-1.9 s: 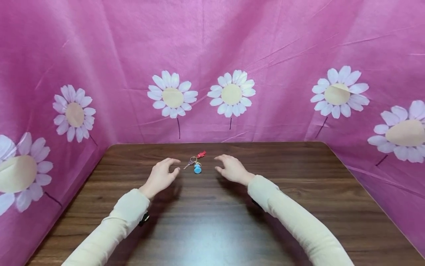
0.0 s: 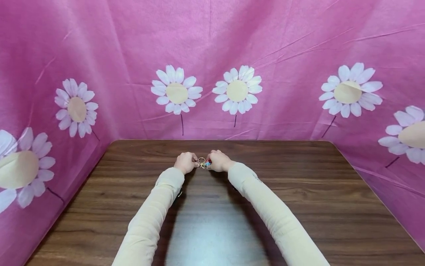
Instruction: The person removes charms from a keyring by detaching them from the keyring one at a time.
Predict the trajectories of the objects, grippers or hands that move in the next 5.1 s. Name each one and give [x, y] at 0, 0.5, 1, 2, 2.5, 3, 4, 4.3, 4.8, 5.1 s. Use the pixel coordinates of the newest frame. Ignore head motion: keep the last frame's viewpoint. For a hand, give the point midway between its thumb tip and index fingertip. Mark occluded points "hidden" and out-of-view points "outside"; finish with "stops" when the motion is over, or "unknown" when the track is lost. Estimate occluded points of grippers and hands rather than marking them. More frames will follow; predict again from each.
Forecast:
keyring with key and blue charm: [204, 163] [205, 165] [210, 167] [228, 162] [229, 168] [226, 169] [226, 174] [232, 176] [235, 175] [228, 172]
red charm: hidden hidden hidden hidden hidden hidden [243, 180] [244, 175] [245, 167] [246, 162]
left hand: [201, 164] [201, 166] [204, 166] [219, 166] [230, 174] [229, 168] [230, 163] [231, 163] [236, 161] [235, 159]
right hand: [210, 167] [213, 169] [217, 168] [236, 159] [234, 164] [233, 168] [235, 174] [238, 169] [241, 165] [238, 164]

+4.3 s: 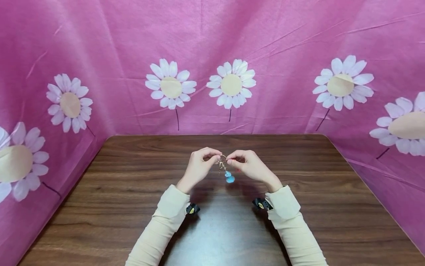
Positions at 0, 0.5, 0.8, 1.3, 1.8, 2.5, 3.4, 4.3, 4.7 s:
red charm: [236, 168] [237, 160] [238, 155] [238, 154] [239, 157] [241, 161] hidden [242, 168] [243, 168]
left hand: [224, 156] [229, 154] [228, 153] [231, 156] [228, 153] [234, 157] [239, 165] [233, 164] [235, 165]
right hand: [231, 163] [234, 158] [231, 158] [234, 157] [234, 154] [237, 153] [241, 161] [237, 159] [238, 159]

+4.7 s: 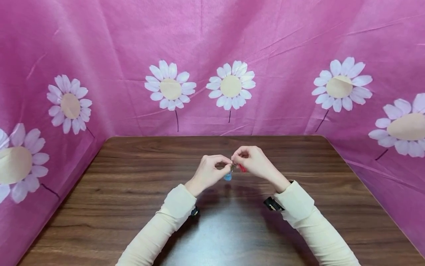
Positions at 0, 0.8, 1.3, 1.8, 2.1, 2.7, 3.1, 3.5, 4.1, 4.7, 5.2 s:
right hand: [238, 160] [237, 160] [238, 159] [236, 160] [236, 163] [237, 168] [237, 169] [236, 170] [237, 166] stops

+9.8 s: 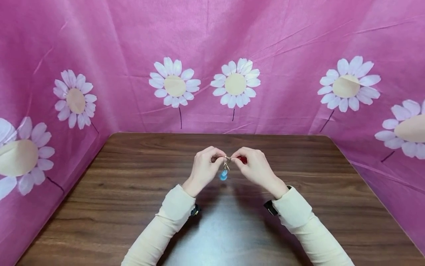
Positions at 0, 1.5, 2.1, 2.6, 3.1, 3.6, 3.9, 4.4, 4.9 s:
keyring with key and blue charm: [225, 168] [216, 159] [220, 167] [217, 169] [215, 173] [216, 174] [215, 172] [216, 172] [219, 174]
red charm: [242, 159] hidden [241, 163] [242, 150] [241, 150] [242, 152] stops
left hand: [230, 158] [217, 145] [223, 155] [218, 159] [217, 162] [218, 164] [218, 163] [219, 164] [222, 164]
right hand: [236, 160] [240, 158] [239, 163] [243, 153] [244, 153] [245, 155] [246, 153] [249, 145] [256, 145]

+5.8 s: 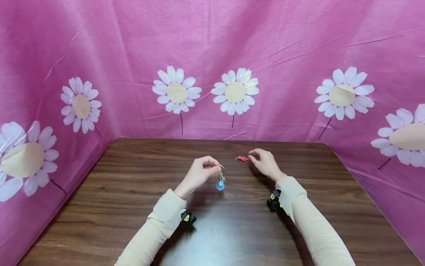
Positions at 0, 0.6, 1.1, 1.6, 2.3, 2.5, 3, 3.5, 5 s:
keyring with key and blue charm: [220, 178] [223, 172] [225, 172] [225, 175] [228, 180] [226, 180] [226, 184] [228, 185] [227, 179]
right hand: [255, 156] [243, 159] [230, 172] [230, 174] [233, 176] [233, 175] [231, 177] [233, 179] [234, 172]

